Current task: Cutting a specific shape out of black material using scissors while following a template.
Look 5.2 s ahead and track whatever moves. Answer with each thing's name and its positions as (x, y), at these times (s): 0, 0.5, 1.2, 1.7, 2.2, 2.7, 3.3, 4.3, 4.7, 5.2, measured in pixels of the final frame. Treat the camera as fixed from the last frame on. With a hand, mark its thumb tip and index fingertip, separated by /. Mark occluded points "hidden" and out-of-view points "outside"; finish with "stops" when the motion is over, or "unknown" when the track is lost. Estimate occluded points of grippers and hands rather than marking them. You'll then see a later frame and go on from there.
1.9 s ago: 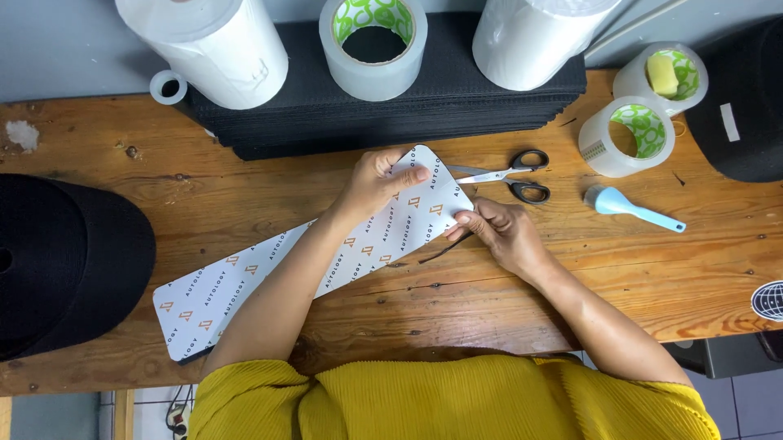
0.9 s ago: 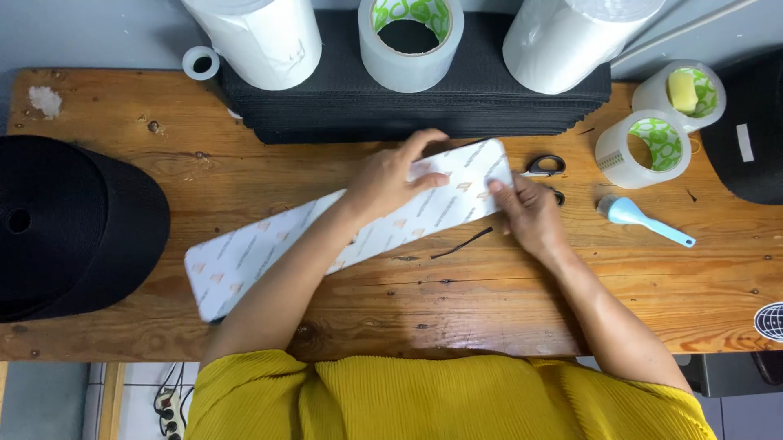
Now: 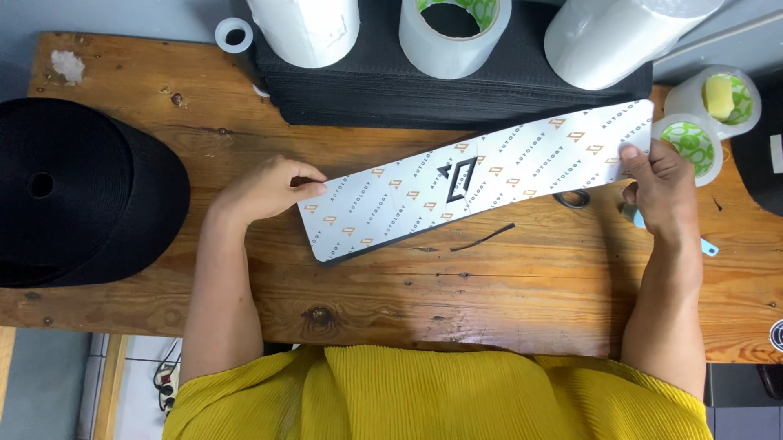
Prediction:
white printed template: (467, 180) (474, 155) (465, 167) (446, 160) (411, 153) (407, 152) (408, 149) (405, 152) stops
black fabric strip: (465, 182) (471, 124) (465, 142) (451, 134) (419, 133) (417, 130) (420, 124) (412, 150) (412, 149) (410, 157)
left hand: (325, 190)/(326, 184) (309, 149)/(304, 126) (298, 148)/(282, 142) (275, 131)/(265, 127) (243, 109)/(238, 104) (245, 105)/(241, 116) (245, 107)/(241, 116) (240, 106)/(233, 114) (241, 104)/(238, 113) (242, 109)/(241, 118)
right hand: (627, 144)/(623, 161) (635, 180)/(632, 162) (610, 195)/(643, 217) (594, 193)/(643, 215) (567, 184)/(560, 190) (573, 177)/(553, 190) (576, 171)/(604, 186) (575, 171)/(585, 184) (577, 168)/(577, 182) (572, 175)/(571, 185)

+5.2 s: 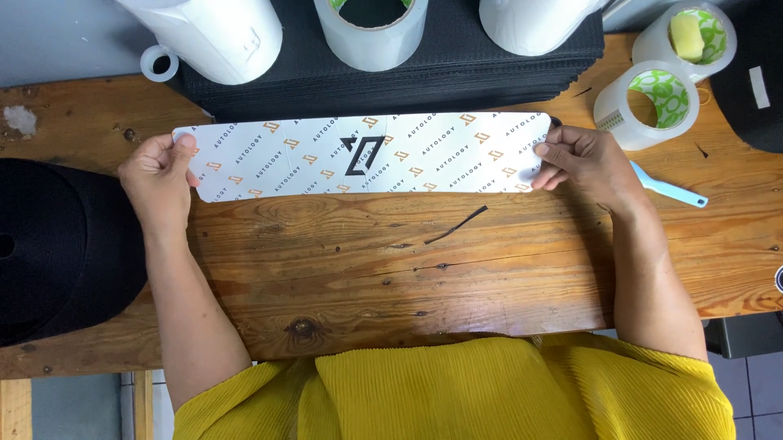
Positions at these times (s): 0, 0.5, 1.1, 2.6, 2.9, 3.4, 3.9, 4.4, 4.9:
white printed template: (365, 154) (361, 165) (361, 168) (359, 166) (380, 162) stops
black fabric strip: (366, 155) (363, 165) (363, 169) (417, 188) (397, 215) (375, 284) (380, 263) (398, 246) (398, 249)
left hand: (190, 134)/(192, 144) (191, 142)/(183, 141) (195, 144)/(186, 142) (186, 144)/(188, 143) (191, 144)/(177, 121) (423, 221)/(426, 162) (414, 182)/(406, 186) (418, 210)/(425, 185) (427, 210)/(437, 184)
right hand: (536, 147)/(537, 157) (528, 161)/(554, 167) (526, 157)/(535, 162) (594, 120)/(599, 134) (552, 139)/(547, 142) (506, 180)/(495, 180) (486, 188)/(481, 183) (523, 151)/(517, 161) (521, 153)/(515, 164)

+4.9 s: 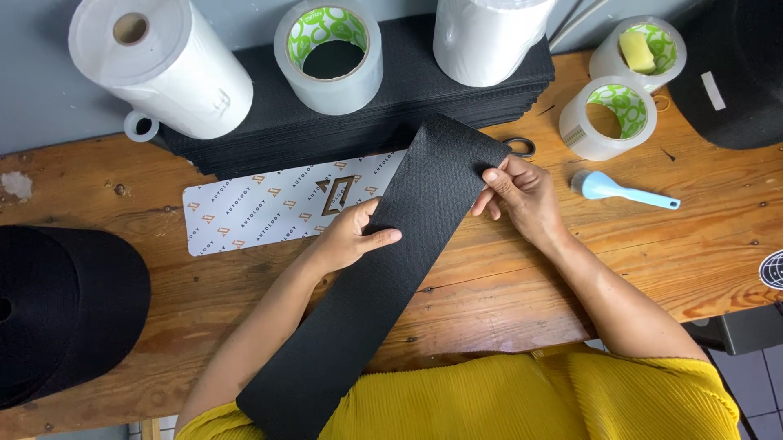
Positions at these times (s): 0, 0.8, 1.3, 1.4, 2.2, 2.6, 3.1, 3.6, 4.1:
black fabric strip: (378, 274) (375, 277) (359, 297) (359, 297) (447, 180) (431, 173) (440, 155) (425, 164) (367, 185)
left hand: (402, 233)/(410, 208) (402, 232)/(408, 204) (397, 227)/(395, 193) (396, 227)/(397, 207) (330, 252)/(343, 202) (295, 212)/(310, 179) (286, 206)/(285, 139) (271, 198)/(277, 162) (209, 191)/(218, 166)
right hand: (487, 171)/(483, 182) (488, 180)/(480, 189) (455, 206)/(457, 223) (455, 205)/(457, 222) (592, 114)/(596, 124) (584, 132)/(594, 130) (600, 144)/(610, 143) (594, 137)/(609, 156) (537, 178)/(538, 188)

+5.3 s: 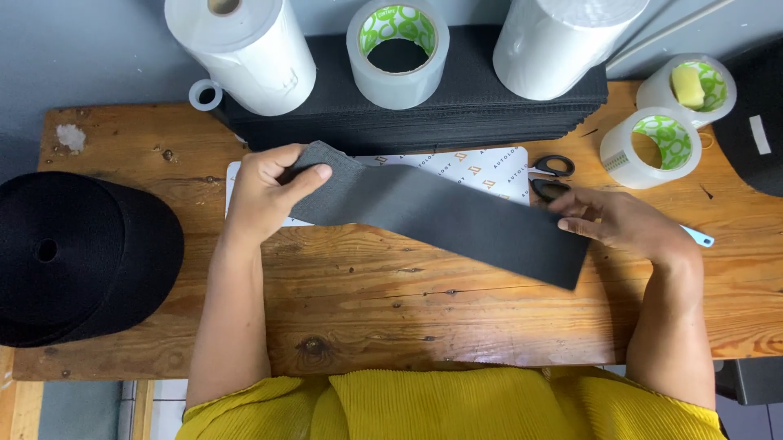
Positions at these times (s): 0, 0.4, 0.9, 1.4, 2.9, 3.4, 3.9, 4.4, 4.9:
black fabric strip: (434, 213) (440, 248) (452, 267) (451, 247) (443, 247) (441, 242) (440, 239) (431, 251) (430, 250)
left hand: (327, 169)/(315, 183) (353, 162)/(356, 145) (421, 161)/(424, 115) (388, 117)/(384, 91) (401, 115)/(395, 111) (384, 105)/(386, 130) (376, 107)/(379, 112) (395, 113)/(386, 119) (399, 119)/(382, 129)
right hand: (562, 225)/(552, 215) (533, 262)/(511, 240) (477, 255)/(476, 249) (479, 240)/(475, 236) (477, 252)/(476, 245) (477, 255)/(472, 246) (475, 255)/(476, 246) (466, 263)/(467, 254) (462, 266)/(459, 248)

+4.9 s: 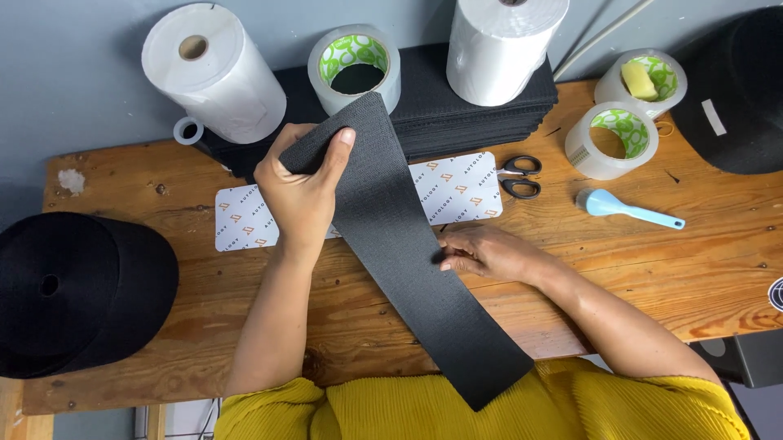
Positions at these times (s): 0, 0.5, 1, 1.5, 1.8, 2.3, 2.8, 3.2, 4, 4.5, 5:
black fabric strip: (401, 251) (395, 258) (390, 275) (386, 282) (393, 282) (419, 281) (432, 278) (436, 276) stops
black-handled scissors: (504, 174) (506, 173) (508, 184) (548, 147) (557, 152) (488, 216) (489, 214) stops
left hand: (351, 130)/(338, 140) (355, 136)/(342, 143) (373, 156)/(358, 152) (374, 165)/(365, 161) (394, 171)/(385, 168) (425, 190)/(421, 182) (434, 198)/(430, 190) stops
right hand: (439, 265)/(437, 248) (533, 193)/(535, 168) (525, 195)/(527, 179) (572, 170)/(588, 147) (527, 192)/(546, 165) (480, 256)/(493, 227) (480, 254)/(503, 222) (482, 258)/(505, 222) (478, 252)/(506, 222) (476, 248)/(504, 222) (474, 247)/(502, 218)

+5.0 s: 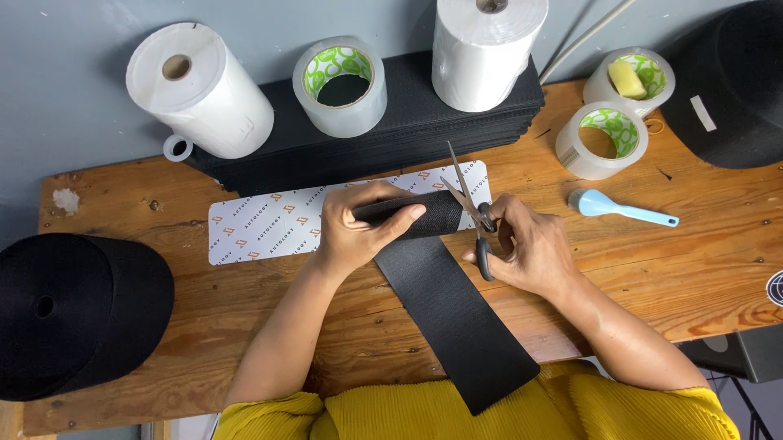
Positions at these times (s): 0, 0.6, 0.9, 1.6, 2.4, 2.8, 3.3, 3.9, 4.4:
black fabric strip: (427, 284) (428, 284) (429, 285) (430, 286) (430, 284) (426, 285) (415, 282) (412, 278) (417, 268)
black-handled scissors: (476, 215) (476, 214) (476, 213) (476, 214) (477, 215) (476, 213) (503, 199) (510, 183) (504, 188)
left hand: (421, 209)/(415, 202) (422, 210)/(416, 203) (423, 211)/(417, 204) (423, 213)/(417, 206) (423, 214)/(417, 208) (422, 213)/(416, 206) (409, 205)/(403, 198) (404, 190)/(402, 181) (383, 176)/(385, 168)
right hand: (463, 253)/(490, 223) (463, 251)/(491, 220) (467, 246)/(492, 222) (467, 245)/(491, 222) (472, 245)/(497, 221) (473, 242)/(495, 222) (485, 226)/(504, 209) (482, 217)/(494, 197) (477, 221)/(490, 198)

